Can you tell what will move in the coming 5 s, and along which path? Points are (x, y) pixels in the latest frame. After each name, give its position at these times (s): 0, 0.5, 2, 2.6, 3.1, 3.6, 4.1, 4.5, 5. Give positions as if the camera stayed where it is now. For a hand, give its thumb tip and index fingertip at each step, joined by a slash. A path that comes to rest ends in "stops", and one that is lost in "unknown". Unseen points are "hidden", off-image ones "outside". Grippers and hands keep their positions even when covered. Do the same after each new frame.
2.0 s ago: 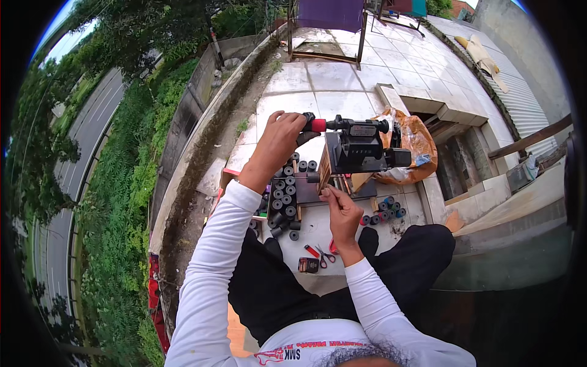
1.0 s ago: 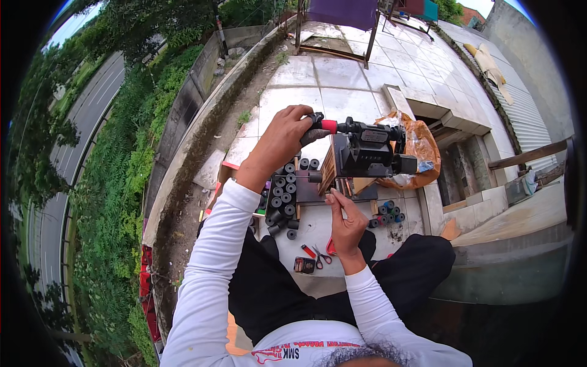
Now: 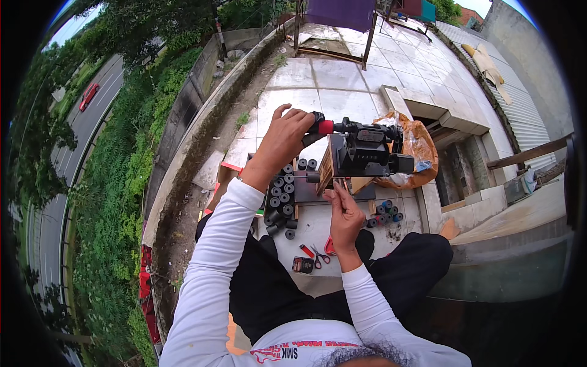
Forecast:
left hand: (308, 136)/(310, 124) (311, 135)/(308, 124) (309, 135)/(309, 124) (312, 135)/(310, 124) (307, 135)/(305, 124) (307, 128)/(310, 115) (311, 128)/(308, 123) (312, 127)/(312, 122) (314, 124)/(312, 124)
right hand: (333, 194)/(334, 184) (329, 196)/(327, 193) (318, 155)/(315, 158) (318, 160)/(315, 162) (329, 171)/(327, 167) (331, 171)/(331, 164) (327, 170)/(330, 166) (321, 156)/(325, 155) (314, 151)/(318, 150)

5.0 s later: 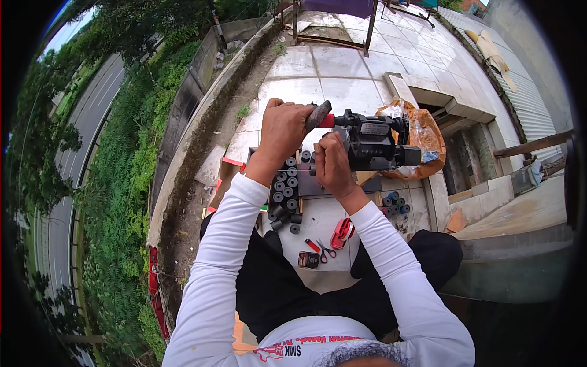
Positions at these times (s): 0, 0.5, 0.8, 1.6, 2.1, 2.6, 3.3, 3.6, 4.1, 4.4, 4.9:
left hand: (314, 117)/(312, 117) (312, 114)/(311, 115) (313, 115)/(311, 116) (307, 106)/(303, 108) (314, 112)/(309, 115) (312, 112)/(312, 111) (314, 110)/(311, 111) (316, 111)/(311, 115) (317, 112)/(314, 114) (316, 111)/(313, 114) (320, 109)/(311, 118)
right hand: (315, 147)/(319, 146) (311, 145)/(314, 142) (311, 156)/(314, 153) (315, 159)/(319, 157) (326, 154)/(330, 154) (320, 151)/(325, 152) (318, 170)/(322, 167) (318, 134)/(315, 133) (343, 129)/(336, 137) (338, 129)/(333, 143) (329, 139)/(327, 146)

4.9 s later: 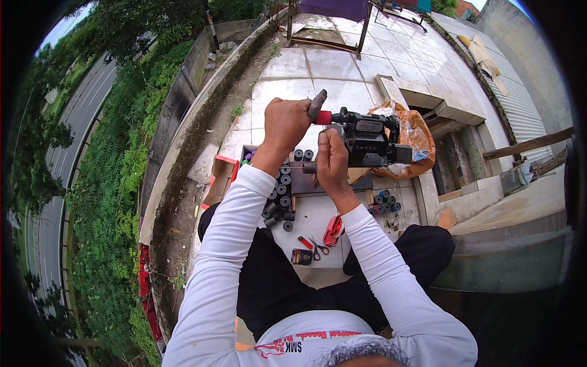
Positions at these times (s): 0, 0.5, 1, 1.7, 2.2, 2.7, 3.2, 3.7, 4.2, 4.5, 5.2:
red-handled scissors: (319, 249) (319, 249) (319, 249) (315, 246) (313, 247) (319, 249) (361, 169) (350, 146) (348, 144) (341, 189) (327, 238)
black rod grip wound with red thread: (319, 117) (316, 116) (306, 116) stops
left hand: (316, 106)/(307, 116) (314, 107)/(305, 112) (267, 94)/(264, 81) (167, 229)/(173, 217) (227, 302)/(229, 303) (196, 205)/(198, 199) (340, 168)/(335, 149) (341, 167)/(336, 153) (331, 170)/(326, 156) (294, 208)/(294, 202) (296, 232)/(291, 233)
right hand: (324, 135)/(322, 142) (315, 154)/(316, 152) (362, 185)/(359, 180) (316, 255)/(317, 253) (318, 253)/(318, 246) (319, 254)/(321, 250) (368, 186)/(368, 170) (350, 155)/(356, 143) (349, 149)/(350, 136) (342, 198)/(346, 194) (294, 241)/(293, 241)

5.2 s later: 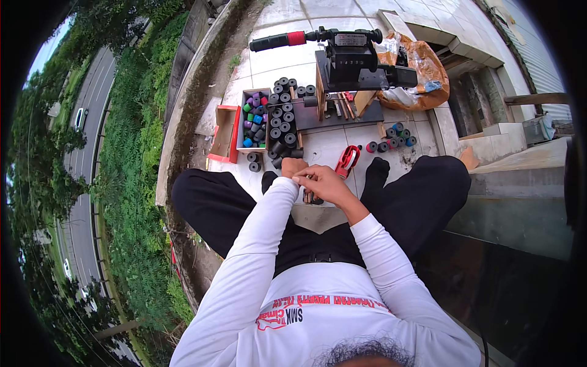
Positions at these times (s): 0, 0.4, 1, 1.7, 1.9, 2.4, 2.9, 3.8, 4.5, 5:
red-handled scissors: (335, 173) (334, 192) stops
red thread spool: (371, 147) (371, 147) (371, 147) (371, 147) (371, 147) (376, 137) (331, 115) (331, 101) (320, 106) (294, 95)
left hand: (307, 170)/(302, 172) (309, 186)/(306, 186) (314, 185)/(313, 182) (253, 120)/(249, 117) (258, 117)/(265, 109) (260, 124)/(272, 114) (301, 121)/(301, 102) (318, 130)/(317, 91) (313, 123)/(313, 102) (293, 96)/(296, 85)
right hand: (297, 176)/(298, 177) (296, 185)/(300, 185) (315, 178)/(317, 176) (400, 160)/(400, 155) (392, 166)/(394, 161) (372, 147)/(381, 141) (333, 131)/(335, 115) (333, 130)/(336, 87) (332, 115)/(329, 109) (311, 80)/(310, 79)

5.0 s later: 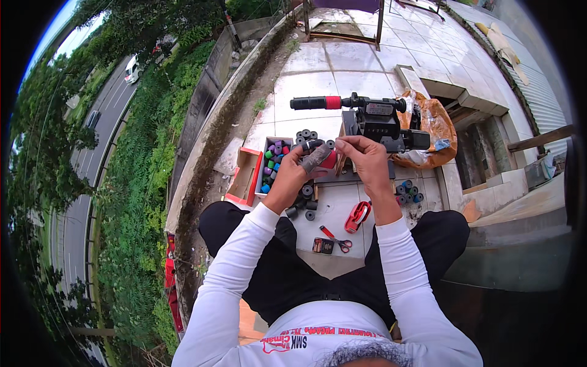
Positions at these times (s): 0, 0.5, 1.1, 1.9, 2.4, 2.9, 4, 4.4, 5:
red thread spool: (327, 159) (314, 147) (321, 156) (282, 162) (282, 162) (293, 161) (311, 157) stops
left hand: (321, 155)/(323, 144) (324, 149)/(323, 133) (330, 160)/(329, 154) (283, 163)/(280, 159) (280, 168)/(280, 161) (290, 166)/(288, 160) (294, 161)/(287, 152) (307, 193)/(322, 178) (339, 185)/(341, 183)
right hand: (339, 143)/(338, 141) (327, 127)/(327, 126) (339, 127)/(338, 126) (291, 168)/(291, 169) (291, 165)/(290, 167) (296, 166)/(295, 168) (327, 166)/(328, 169) (334, 185)/(335, 183) (356, 171)/(354, 170)

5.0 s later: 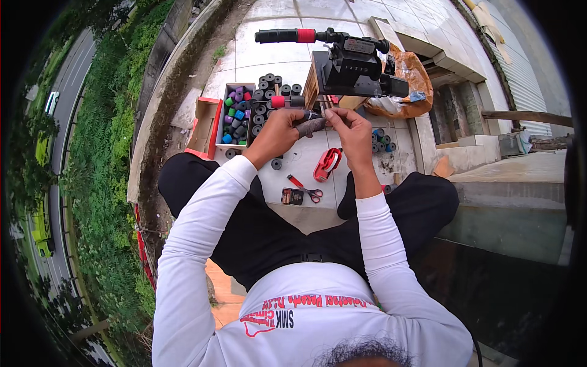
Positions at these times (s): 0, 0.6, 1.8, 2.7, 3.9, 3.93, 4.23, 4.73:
left hand: (310, 128)/(312, 126) (310, 119)/(306, 120) (312, 125)/(311, 120) (293, 70)/(296, 65) (291, 53)/(286, 47) (291, 53)/(286, 46) (289, 55)/(284, 49) (288, 61)/(285, 57)
right hand: (329, 113)/(327, 112) (331, 172)/(332, 176) (324, 182)/(325, 185) (314, 116)/(314, 109) (298, 27)/(300, 25) (299, 26)/(301, 24) (303, 24)/(306, 14) (296, 30)/(297, 26)

